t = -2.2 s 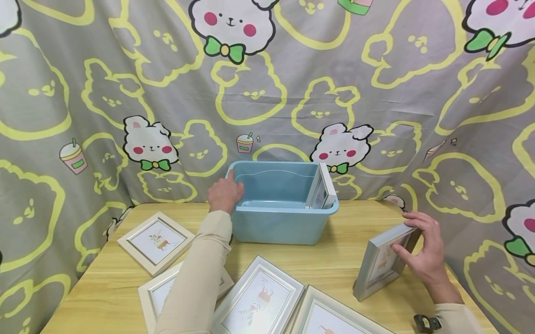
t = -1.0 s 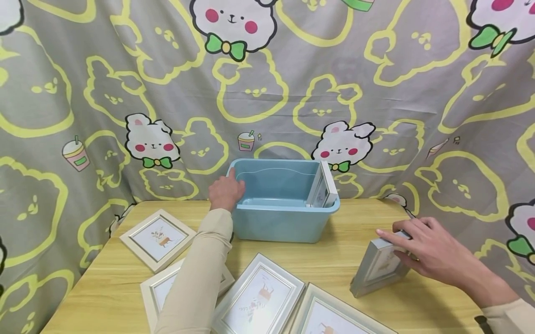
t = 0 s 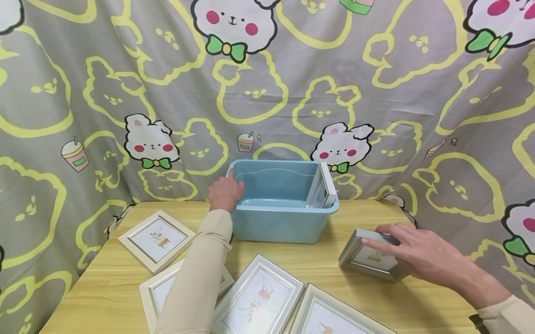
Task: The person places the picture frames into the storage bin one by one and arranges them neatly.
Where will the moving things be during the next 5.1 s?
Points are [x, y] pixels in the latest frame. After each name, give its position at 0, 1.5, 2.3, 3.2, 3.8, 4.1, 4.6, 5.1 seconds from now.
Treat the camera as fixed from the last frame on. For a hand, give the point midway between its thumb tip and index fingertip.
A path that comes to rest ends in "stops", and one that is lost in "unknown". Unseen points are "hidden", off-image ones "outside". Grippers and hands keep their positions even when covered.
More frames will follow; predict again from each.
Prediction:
gray picture frame with deer print: [375, 257] [384, 258] [391, 261] [394, 257] [393, 242] [388, 232] [383, 219] [379, 211]
right hand: [384, 247] [382, 233] [384, 229] [392, 215] [390, 200] [389, 190] [388, 177] [385, 167]

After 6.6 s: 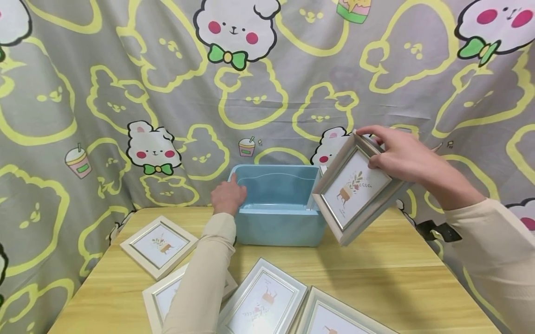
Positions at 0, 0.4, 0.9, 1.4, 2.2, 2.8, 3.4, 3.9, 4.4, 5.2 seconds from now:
gray picture frame with deer print: [356, 187] [351, 181] [348, 174] [345, 166] [342, 166] [334, 170] [329, 175] [325, 181] [321, 185] [316, 188]
right hand: [365, 146] [362, 140] [361, 134] [362, 128] [357, 131] [349, 139] [343, 145] [338, 149] [333, 155] [328, 160]

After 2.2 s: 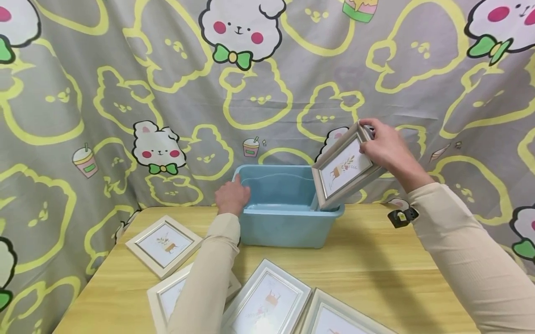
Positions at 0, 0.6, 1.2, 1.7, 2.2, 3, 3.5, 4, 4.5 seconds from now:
gray picture frame with deer print: [347, 167] [339, 171] [334, 176] [329, 181] [325, 186] [321, 189] [319, 191] stops
right hand: [363, 131] [354, 139] [348, 145] [343, 149] [338, 156] [333, 161] [328, 165] [325, 167] [324, 170]

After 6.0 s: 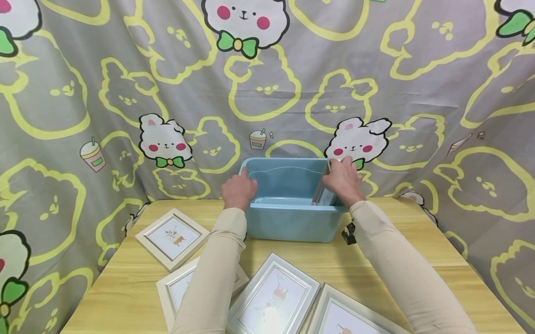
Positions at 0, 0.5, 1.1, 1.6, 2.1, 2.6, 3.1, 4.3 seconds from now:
right hand: [330, 172] [330, 177] [330, 172] [328, 178] [329, 188] [328, 204] [331, 223] [333, 254]

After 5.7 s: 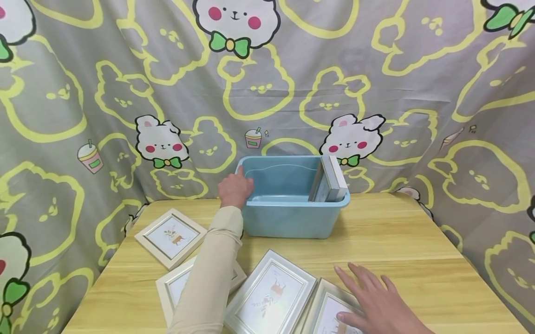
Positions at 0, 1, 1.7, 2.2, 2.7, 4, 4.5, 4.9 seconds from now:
silver picture frame with deer print and cardboard stand: [349, 324] [349, 324] [348, 324] [347, 323] [349, 321] [350, 312] [351, 305] [353, 303]
right hand: [337, 292] [363, 315] [369, 318] [369, 312] [355, 305] [349, 290] [351, 284] [354, 282]

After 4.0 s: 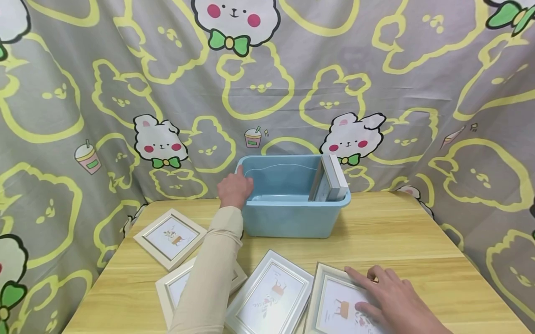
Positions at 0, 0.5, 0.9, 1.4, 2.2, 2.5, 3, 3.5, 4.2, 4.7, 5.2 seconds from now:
silver picture frame with deer print and cardboard stand: [353, 313] [354, 306] [356, 304] [358, 300] [365, 298] [366, 299] [372, 305] [377, 300] [382, 296] stops
right hand: [350, 291] [353, 284] [356, 282] [358, 281] [366, 280] [370, 283] [380, 292] [385, 291] [407, 285] [425, 292] [430, 292]

